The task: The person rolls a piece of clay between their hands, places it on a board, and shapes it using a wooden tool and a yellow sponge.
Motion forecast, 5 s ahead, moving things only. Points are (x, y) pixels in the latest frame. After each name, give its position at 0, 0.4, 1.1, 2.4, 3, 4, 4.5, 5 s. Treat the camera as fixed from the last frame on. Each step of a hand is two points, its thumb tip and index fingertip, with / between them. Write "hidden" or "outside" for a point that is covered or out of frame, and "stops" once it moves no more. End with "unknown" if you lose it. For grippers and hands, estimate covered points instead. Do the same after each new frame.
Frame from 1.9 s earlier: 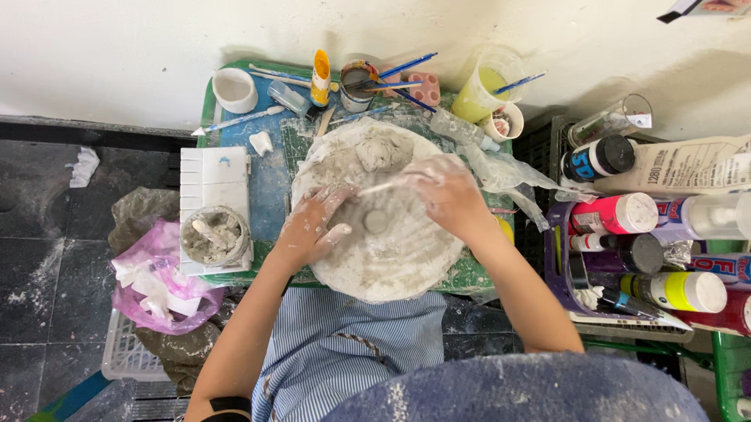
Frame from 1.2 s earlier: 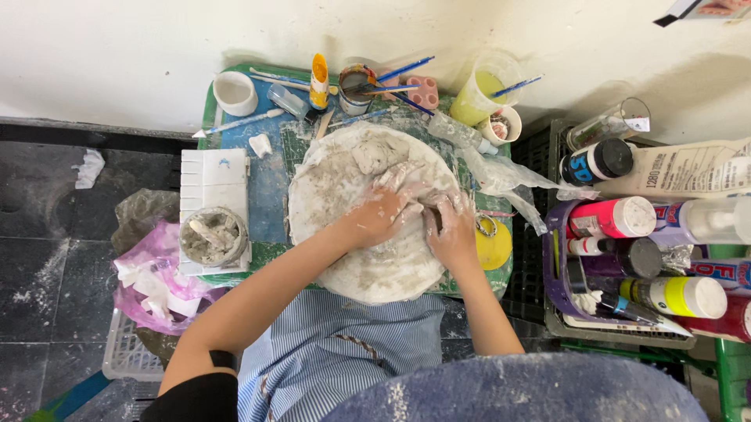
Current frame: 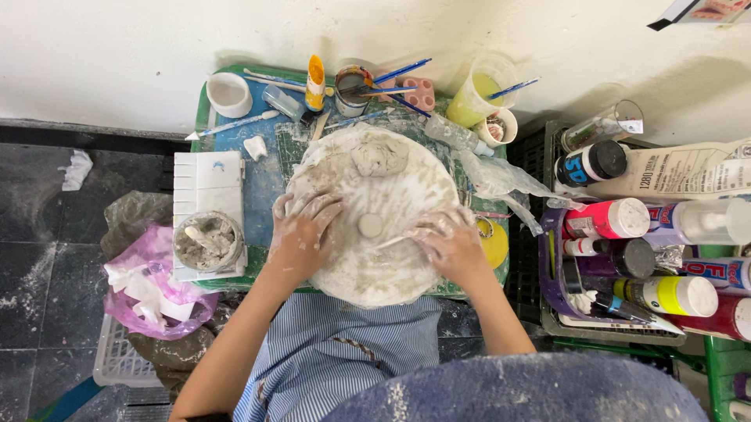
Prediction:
flat wooden modeling tool: (401, 238) (379, 241) (372, 261) hidden (424, 238) stops
left hand: (333, 231)/(342, 205) (332, 237)/(341, 209) (348, 256)/(349, 242) (382, 246)/(372, 213) (379, 244)/(366, 200) (378, 246)/(372, 212) (376, 251)/(371, 212) (370, 247)/(363, 210)
right hand: (422, 246)/(412, 235) (419, 260)/(403, 239) (421, 276)/(409, 257) (403, 246)/(396, 225) (484, 151)/(489, 136) (399, 257)/(386, 222) (398, 269)/(378, 236) (384, 277)/(382, 235)

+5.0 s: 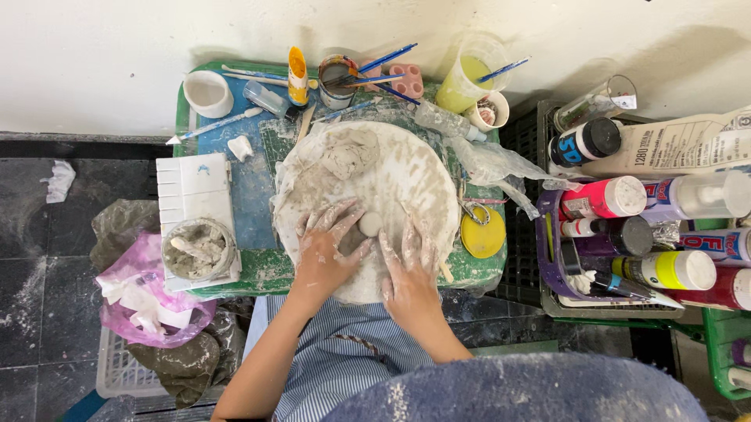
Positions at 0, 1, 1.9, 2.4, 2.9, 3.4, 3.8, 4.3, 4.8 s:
small round clay piece: (371, 224) (372, 226) (369, 227) (372, 228) (370, 226) (370, 223) (370, 222) (400, 235) (394, 272)
left hand: (370, 247)/(361, 209) (341, 233)/(341, 225) (352, 243)/(348, 214) (344, 243)/(340, 217) (351, 248)/(346, 218) (354, 243)/(355, 212) (356, 250)/(352, 223) (354, 243)/(355, 213) (392, 287)/(376, 281)
right hand: (385, 275)/(381, 233) (367, 246)/(382, 211) (360, 258)/(380, 217) (370, 247)/(370, 214) (362, 275)/(379, 237) (372, 273)/(378, 241) (367, 259)/(385, 224) (394, 249)/(413, 215) (404, 287)/(400, 250)

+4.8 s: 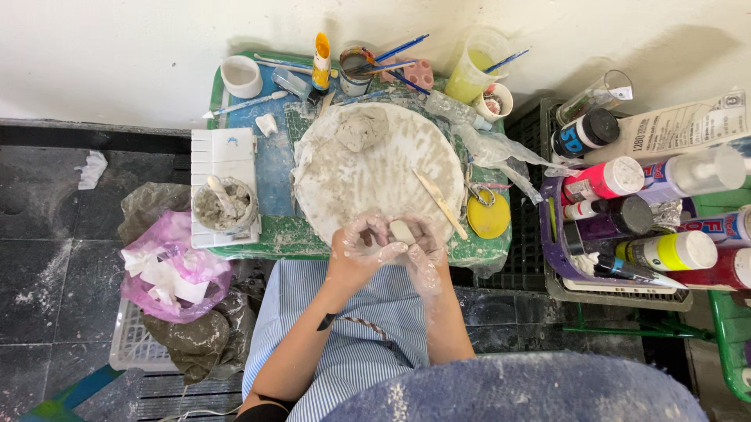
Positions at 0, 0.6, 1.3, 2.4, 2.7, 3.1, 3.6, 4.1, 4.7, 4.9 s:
small round clay piece: (401, 231) (406, 236) (396, 234) (373, 236) (363, 223) (366, 223) (372, 233) stops
round yellow sponge: (488, 215) (488, 215) (488, 215) (488, 215) (488, 207) (496, 224) (414, 226) (389, 241) (407, 234) (390, 239)
left hand: (400, 247)/(385, 240) (374, 246)/(371, 224) (362, 249)/(355, 234) (377, 256)/(366, 219) (365, 239)/(363, 211) (361, 229)/(364, 204) (368, 243)/(371, 214) (366, 248)/(366, 217) (372, 254)/(368, 220) (376, 252)/(368, 219)
right hand: (411, 247)/(407, 216) (427, 240)/(403, 223) (416, 239)/(388, 225) (472, 221)/(477, 212) (487, 220)/(493, 219) (512, 228)/(505, 214) (418, 233)/(440, 198) (394, 253)/(394, 242) (408, 247)/(422, 220) (392, 253)/(394, 234)

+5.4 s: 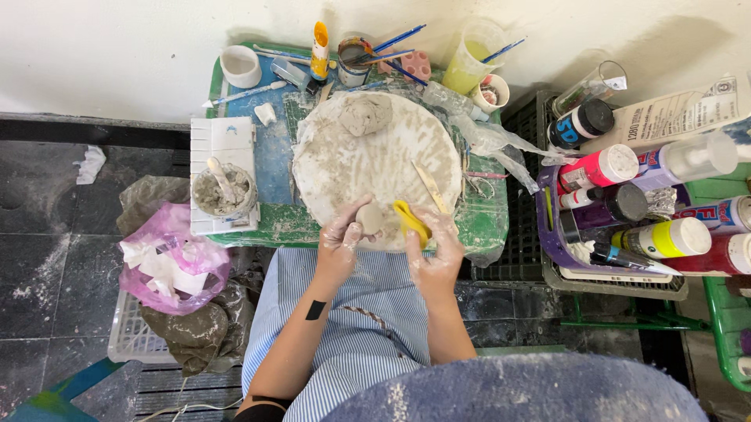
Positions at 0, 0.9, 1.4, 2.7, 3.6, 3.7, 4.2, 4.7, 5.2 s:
small round clay piece: (370, 218) (350, 219) (361, 218) (379, 221) (396, 228) (398, 226) (388, 223) (373, 219) (385, 223)
round yellow sponge: (411, 223) (369, 242) (394, 242) (400, 222) (414, 222) (414, 221) (410, 223) (394, 236) (406, 230)
left hand: (361, 223)/(368, 198) (325, 210)/(358, 210) (344, 216)/(372, 201) (385, 239)/(381, 207) (395, 247)/(391, 210) (395, 245)/(390, 211) (394, 242)/(381, 214) (387, 240)/(364, 212) (386, 242)/(382, 206)
right hand: (413, 231)/(419, 213) (380, 252)/(376, 236) (396, 247)/(401, 231) (402, 234)/(406, 215) (417, 231)/(418, 213) (417, 231)/(420, 212) (397, 242)/(414, 220) (394, 251)/(402, 230) (406, 239)/(414, 219)

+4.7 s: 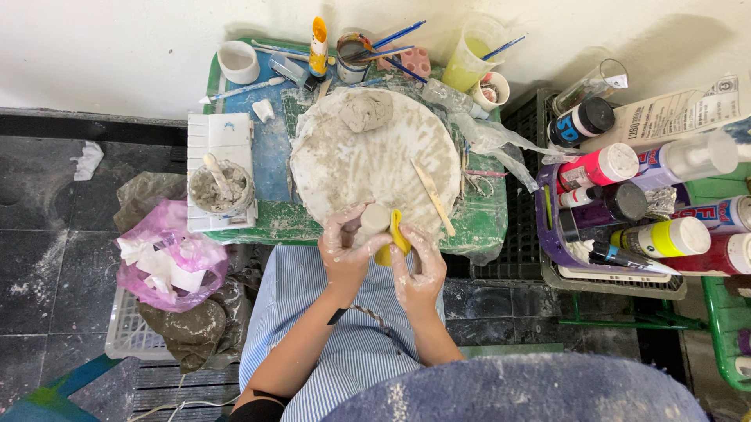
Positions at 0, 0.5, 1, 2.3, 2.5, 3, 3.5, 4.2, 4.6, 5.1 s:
small round clay piece: (374, 218) (386, 222) (372, 212) (375, 178) (394, 166) (397, 170) (400, 174) (398, 170) stops
round yellow sponge: (395, 236) (408, 230) (396, 247) (494, 196) (487, 186) (486, 162) (489, 116) stops
left hand: (388, 239)/(365, 211) (387, 241)/(383, 205) (375, 227)/(365, 197) (381, 195)/(377, 164) (396, 186)/(397, 169) (383, 194)/(380, 158) (398, 204)/(388, 161) (389, 201)/(383, 173) (389, 195)/(376, 153) (390, 204)/(372, 152)
right hand: (395, 250)/(404, 230) (408, 238)/(416, 218) (399, 254)/(398, 240) (483, 206)/(486, 194) (469, 198)/(479, 181) (496, 186)/(496, 176) (401, 195)/(413, 157) (395, 187)/(408, 176) (399, 196)/(417, 167) (402, 183)/(412, 149)

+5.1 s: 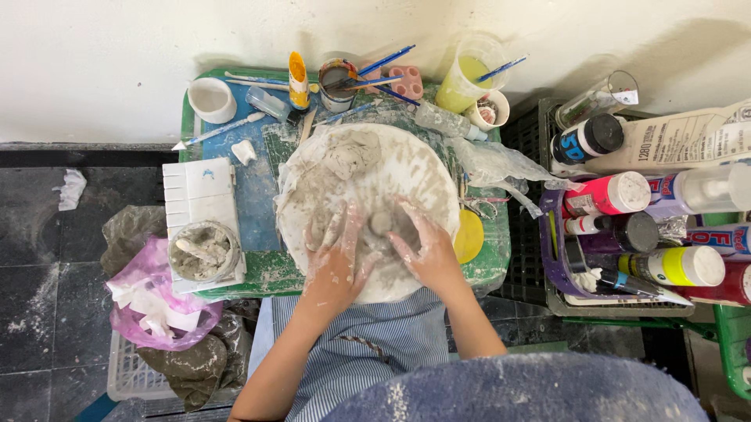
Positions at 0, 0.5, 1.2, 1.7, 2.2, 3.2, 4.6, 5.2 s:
flat wooden modeling tool: (442, 249) (442, 249) (442, 249) (442, 249) (435, 225) (415, 245) (419, 241) (418, 222)
left hand: (377, 262)/(355, 209) (353, 278)/(338, 217) (338, 281)/(329, 218) (345, 272)/(336, 218) (363, 260)/(349, 219) (381, 279)/(361, 210) (371, 279)/(359, 244) (370, 274)/(313, 219)
right hand: (389, 240)/(398, 203) (360, 236)/(372, 179) (338, 206)/(361, 148) (345, 203)/(382, 149) (433, 240)/(444, 223) (432, 256)/(416, 238) (442, 256)/(429, 240) (435, 235)/(422, 220)

